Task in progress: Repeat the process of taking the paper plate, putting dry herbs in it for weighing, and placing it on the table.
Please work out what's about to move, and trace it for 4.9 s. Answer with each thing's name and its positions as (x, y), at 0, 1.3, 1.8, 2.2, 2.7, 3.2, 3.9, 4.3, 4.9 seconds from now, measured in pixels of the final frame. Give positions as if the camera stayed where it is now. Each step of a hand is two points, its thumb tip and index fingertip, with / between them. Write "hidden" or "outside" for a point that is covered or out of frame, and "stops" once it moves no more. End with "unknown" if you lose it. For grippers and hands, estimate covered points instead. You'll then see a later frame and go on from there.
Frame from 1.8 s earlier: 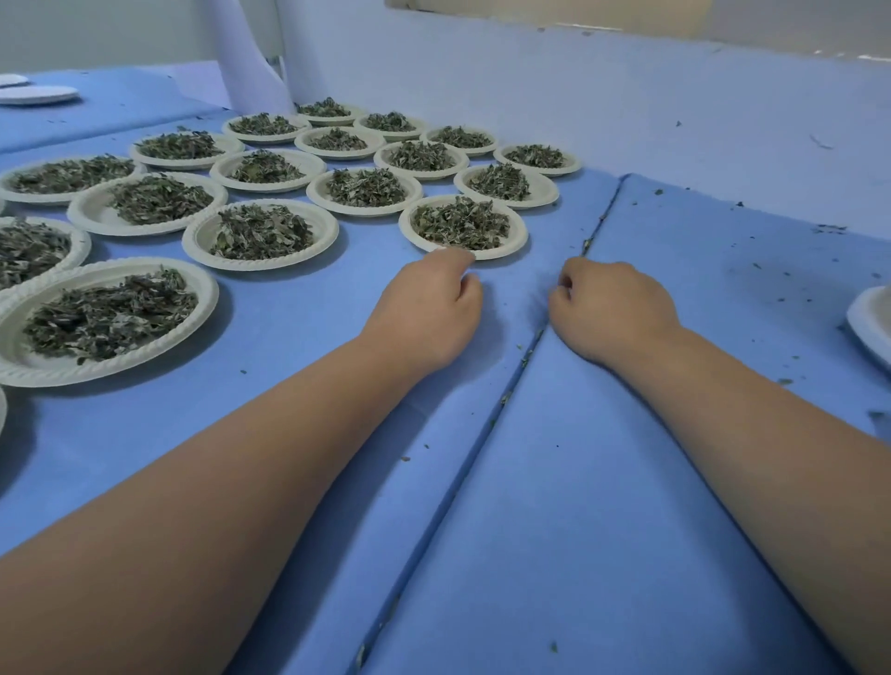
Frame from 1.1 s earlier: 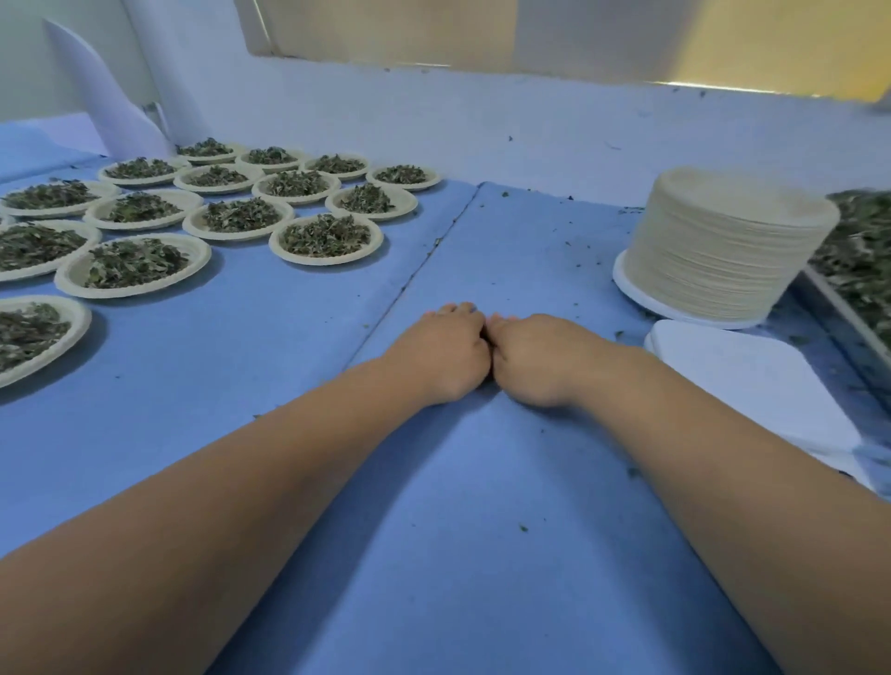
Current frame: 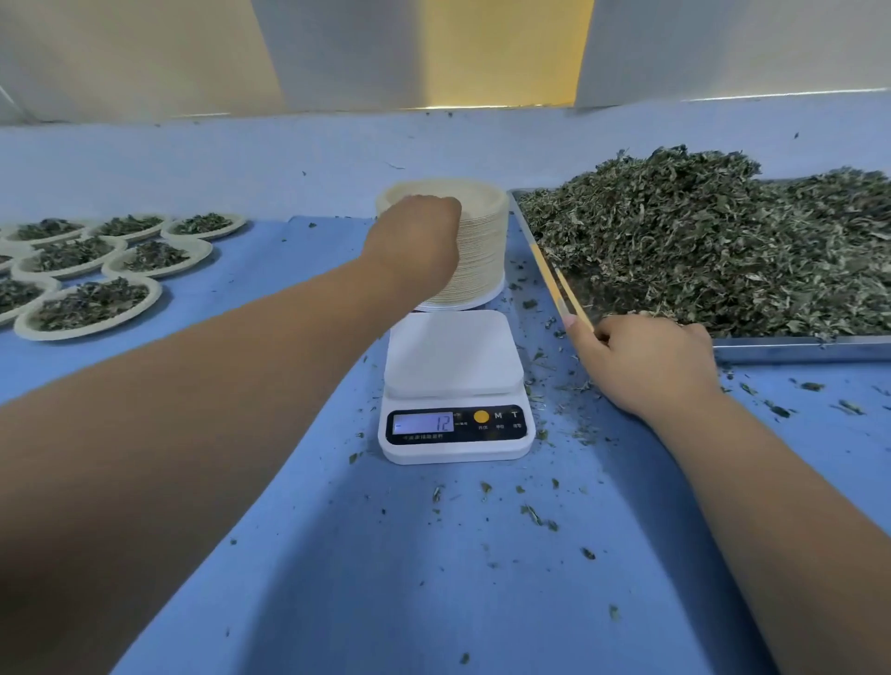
beige paper plate: (448, 196) (452, 194) (462, 195) (473, 287) (446, 327) (441, 346) stops
left hand: (423, 235)/(438, 234) (417, 226)/(443, 216) (381, 209)/(399, 199) (383, 297)/(402, 285) (367, 336)/(359, 286) (329, 323)/(357, 309) (355, 295)/(372, 291) (359, 304)/(380, 324) (370, 301)/(394, 305)
right hand: (575, 312)/(609, 362) (575, 312)/(607, 362) (575, 312)/(601, 350) (533, 314)/(543, 245) (536, 340)/(484, 290) (560, 340)/(515, 287) (569, 350)/(527, 317) (568, 353)/(521, 308) (528, 391)/(490, 275)

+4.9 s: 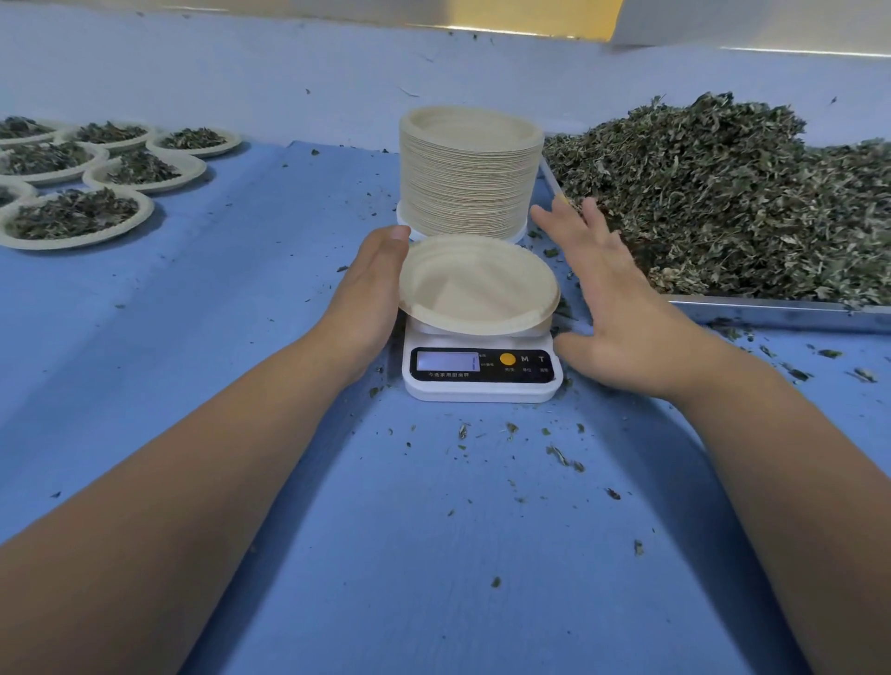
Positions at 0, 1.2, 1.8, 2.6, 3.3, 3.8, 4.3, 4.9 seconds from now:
left hand: (397, 230)/(423, 236) (389, 235)/(412, 250) (376, 188)/(386, 184) (379, 202)/(401, 193) (378, 204)/(397, 194) (383, 208)/(405, 207) (377, 206)/(388, 191) (344, 257)/(365, 234)
right hand: (558, 337)/(533, 210) (579, 306)/(553, 203) (574, 161)/(572, 152) (546, 195)/(552, 200) (576, 166)/(556, 164) (570, 189)/(565, 194) (579, 241)/(573, 241) (586, 229)/(617, 241)

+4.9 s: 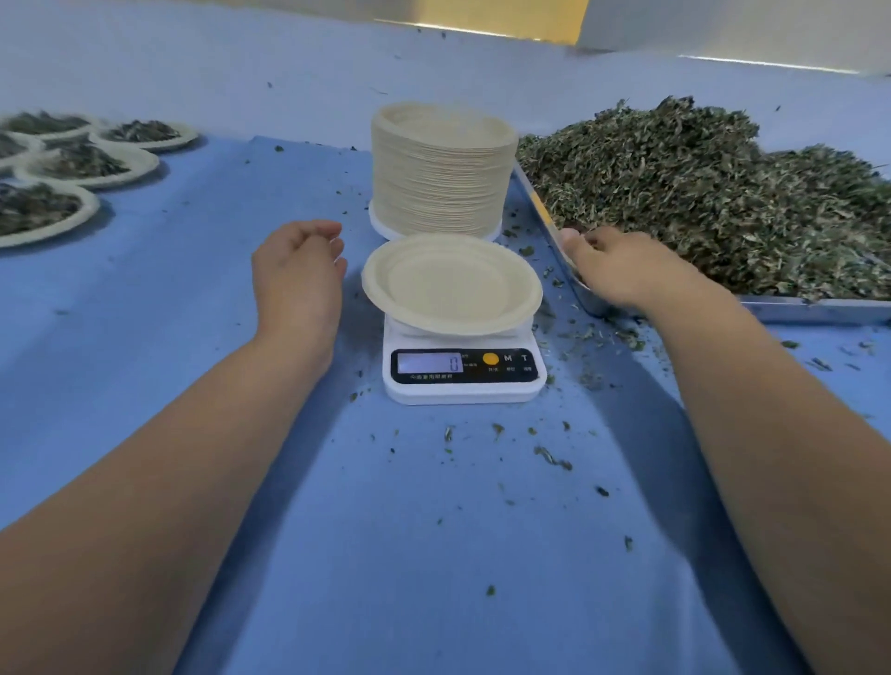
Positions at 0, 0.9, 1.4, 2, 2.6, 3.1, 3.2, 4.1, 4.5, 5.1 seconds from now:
handful of dried herbs: (593, 242) (634, 210) (638, 207) (622, 178) (446, 278) stops
small clump of dried herbs: hidden hidden hidden hidden hidden hidden hidden (462, 264) (469, 233) (467, 210)
left hand: (316, 257)/(339, 232) (336, 272)/(356, 237) (340, 278)/(362, 242) (335, 282)/(361, 247) (346, 284)/(368, 253) (350, 274)/(368, 257) (350, 274)/(371, 257) (338, 247)/(364, 240) (356, 304)/(350, 329) (343, 254)/(335, 247)
right hand: (563, 228)/(591, 240) (618, 193)/(636, 233) (619, 191)/(629, 225) (598, 156)/(606, 195) (445, 212)/(438, 210) (594, 221)/(599, 217) (577, 220)/(578, 219) (439, 273)/(428, 250) (472, 221)/(465, 206) (488, 209)/(482, 190)

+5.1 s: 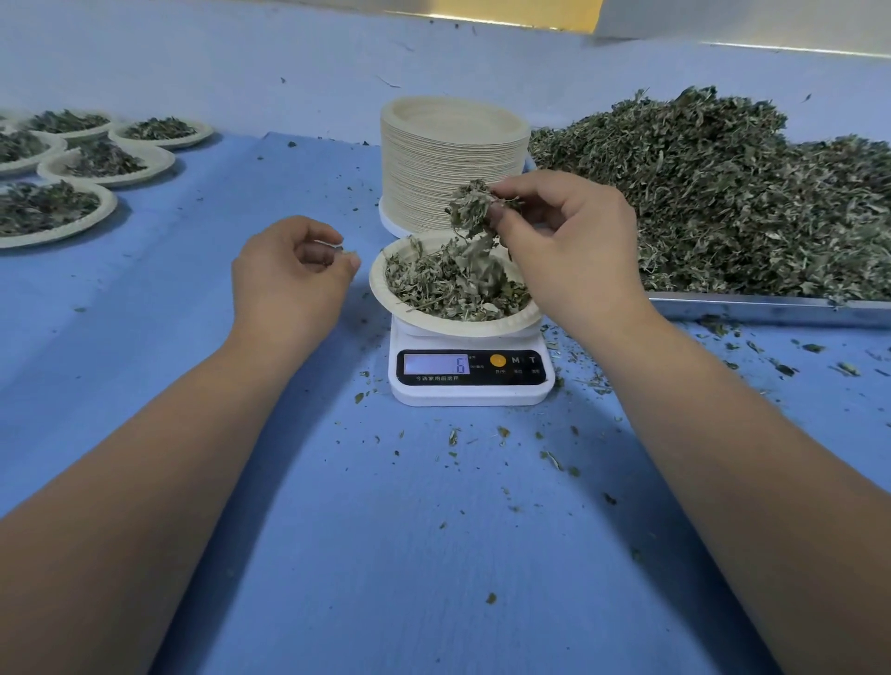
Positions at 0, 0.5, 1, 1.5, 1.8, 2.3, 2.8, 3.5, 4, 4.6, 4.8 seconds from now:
beige paper plate: (459, 284) (459, 284) (459, 284) (459, 284) (459, 284) (459, 284) (462, 283) (191, 277) outside outside outside
handful of dried herbs: (452, 284) (452, 284) (452, 284) (452, 284) (452, 284) (452, 284) (456, 281) (156, 280) outside outside outside
small clump of dried herbs: (475, 209) (467, 234) (471, 229) (668, 188) hidden hidden hidden hidden hidden hidden hidden
left hand: (350, 252)/(343, 245) (375, 231)/(385, 230) (408, 226)/(419, 221) (614, 188)/(624, 200) (598, 197)/(618, 198) (475, 177)/(479, 200) (389, 238)/(389, 245) (34, 210)/(78, 203) outside outside outside
right hand: (496, 207)/(490, 188) (493, 223)/(477, 205) (500, 217)/(481, 201) (696, 189)/(680, 164) (698, 204)/(662, 196) (563, 234)/(540, 241) (549, 250)/(545, 271) (265, 280)/(253, 280) outside outside outside

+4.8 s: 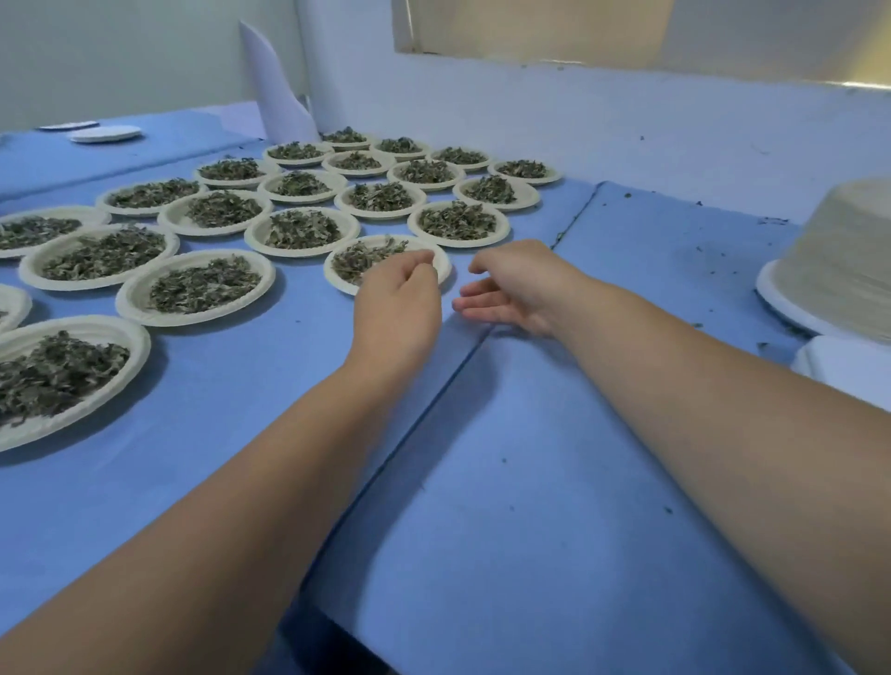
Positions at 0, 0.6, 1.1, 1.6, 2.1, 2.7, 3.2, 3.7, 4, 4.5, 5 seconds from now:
beige paper plate: (874, 202) (874, 202) (874, 202) outside outside outside outside outside outside outside outside
left hand: (425, 277)/(450, 267) outside outside outside outside outside outside (849, 309)/outside (797, 360)/(853, 349) (747, 362)/(802, 348) (719, 366)/(791, 352)
right hand: (473, 272)/(470, 275) outside outside outside outside outside outside outside outside outside outside

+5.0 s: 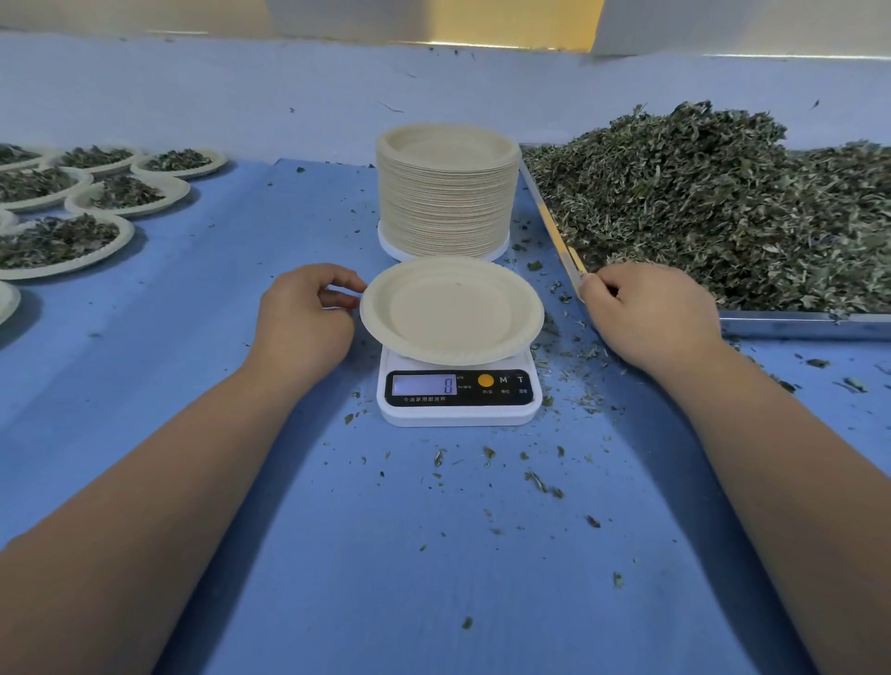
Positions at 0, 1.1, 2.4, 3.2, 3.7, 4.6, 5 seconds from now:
handful of dried herbs: hidden hidden hidden (592, 259) (532, 170) (454, 311) (454, 311)
left hand: (321, 325)/(365, 294) (336, 320)/(363, 289) stops
right hand: (596, 272)/(620, 313) (566, 250)/(599, 301) (548, 250)/(581, 262) (584, 236)/(617, 277) (524, 138)/(550, 204) (515, 225)/(498, 255) (518, 257)/(504, 282)

